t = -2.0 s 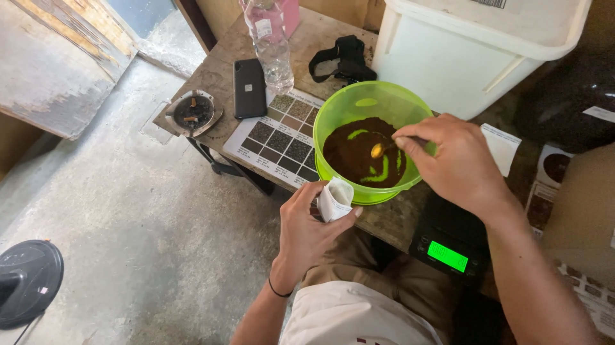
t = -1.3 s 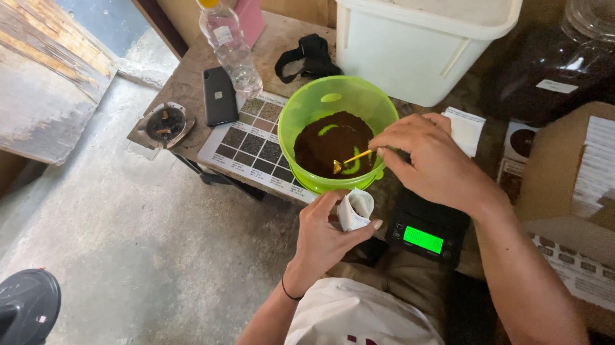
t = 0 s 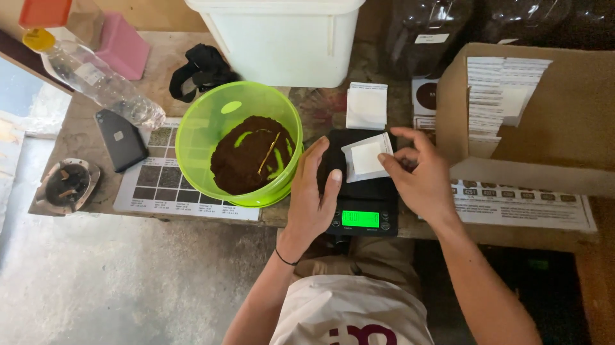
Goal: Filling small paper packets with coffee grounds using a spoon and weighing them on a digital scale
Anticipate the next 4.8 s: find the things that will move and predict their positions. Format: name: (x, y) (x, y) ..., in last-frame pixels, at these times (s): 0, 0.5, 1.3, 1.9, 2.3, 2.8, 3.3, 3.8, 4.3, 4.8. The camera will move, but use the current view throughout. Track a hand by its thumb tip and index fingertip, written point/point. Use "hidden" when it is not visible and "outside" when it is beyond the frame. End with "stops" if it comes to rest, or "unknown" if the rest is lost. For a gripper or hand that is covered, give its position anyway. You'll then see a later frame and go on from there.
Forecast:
small gold spoon: (268, 153) (268, 153) (268, 153) (268, 153) (268, 153) (268, 153) (268, 155) (272, 165) (265, 164) (231, 168)
white paper packet: (367, 157) (370, 161) (370, 161) (385, 164) (340, 186) (273, 220) (233, 227) (227, 225) (219, 224) (211, 222)
left hand: (337, 172)/(328, 142) (331, 171)/(324, 145) (339, 170)/(336, 159) (375, 182)/(361, 154) (368, 223)/(331, 156) (301, 228)/(268, 203) (258, 233)/(230, 217) (252, 231)/(225, 214) (245, 228)/(213, 209) (239, 222)/(197, 206)
right hand: (385, 155)/(392, 131) (410, 152)/(411, 151) (415, 154)/(409, 161) (408, 156)/(418, 141) (350, 183)/(341, 153) (254, 193)/(247, 170) (272, 137)/(268, 149) (276, 150)/(273, 155) (262, 157)/(264, 156) (204, 171)/(212, 179)

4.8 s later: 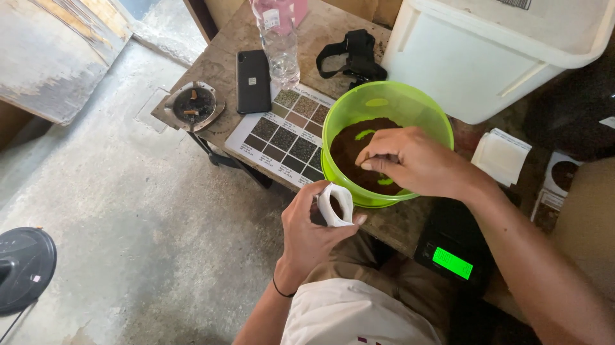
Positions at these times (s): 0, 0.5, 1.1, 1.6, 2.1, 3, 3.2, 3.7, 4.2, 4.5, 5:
small gold spoon: (370, 163) (399, 159) (368, 181) (375, 175) (375, 174) (386, 175) (363, 195) (387, 162) (390, 153) (396, 171) (403, 164)
white paper packet: (335, 205) (337, 200) (341, 203) (342, 203) (341, 202) (340, 202) (342, 202) (341, 203) (350, 211) (370, 220) (440, 230)
left hand: (363, 217)/(331, 185) (363, 211)/(333, 186) (365, 212)/(334, 185) (366, 212)/(334, 187) (365, 213)/(334, 187) (360, 210)/(333, 184) (362, 210)/(336, 184) (364, 212)/(334, 184) (370, 220)/(343, 192) (392, 230)/(365, 202) (449, 246)/(431, 214)
right hand: (363, 159)/(365, 169) (416, 145)/(412, 139) (372, 174)/(365, 171) (384, 166)/(379, 166) (386, 162)/(380, 163) (393, 169)/(390, 167) (362, 191)/(360, 192) (401, 144)/(399, 139) (401, 140)/(400, 139) (412, 149)/(421, 160) (491, 186)/(501, 146)

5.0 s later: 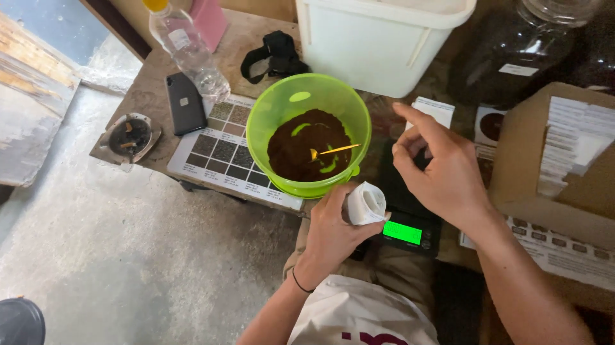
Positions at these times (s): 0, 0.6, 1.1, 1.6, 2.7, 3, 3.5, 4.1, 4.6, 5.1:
white paper packet: (366, 204) (432, 173) (432, 174) (434, 177) (434, 177) (434, 177) (444, 180) (464, 193) (476, 177) (446, 181)
left hand: (383, 217)/(359, 190) (428, 192)/(407, 143) (406, 180)/(401, 141) (402, 177)/(395, 143) (401, 172)/(399, 157) (401, 172)/(400, 162) (422, 187)/(417, 176) (448, 190)/(449, 147) (439, 211)/(432, 173) (448, 194)/(443, 186)
right hand: (399, 151)/(396, 112) (444, 175)/(456, 135) (444, 175)/(463, 152) (475, 174)/(473, 163) (474, 181)/(467, 169) (474, 181)/(467, 168) (469, 178)/(471, 165) (449, 195)/(447, 148) (473, 172)/(486, 122) (489, 147)/(499, 130)

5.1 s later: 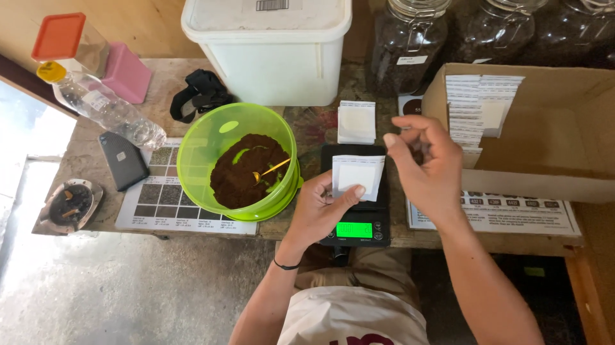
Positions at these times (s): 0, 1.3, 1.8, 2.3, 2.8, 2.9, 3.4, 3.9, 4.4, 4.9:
white paper packet: (357, 177) (367, 171) (357, 174) (368, 167) (386, 170) (381, 168) (402, 172) (447, 171) (558, 115) (538, 110)
left hand: (368, 187)/(365, 180) (356, 174)/(367, 182) (356, 173)/(370, 177) (376, 183)/(372, 173) (377, 160)/(377, 161) (376, 154)/(375, 154) (394, 167)/(395, 164) (444, 212)/(421, 151) (516, 129)/(504, 127) (503, 123)/(509, 111)
right hand: (391, 137)/(394, 120) (369, 162)/(374, 134) (358, 166)/(362, 138) (367, 156)/(373, 132) (380, 172)/(390, 138) (372, 188)/(377, 160) (405, 172)/(406, 167) (447, 169)/(446, 165) (530, 138)/(532, 126) (523, 124)/(531, 115)

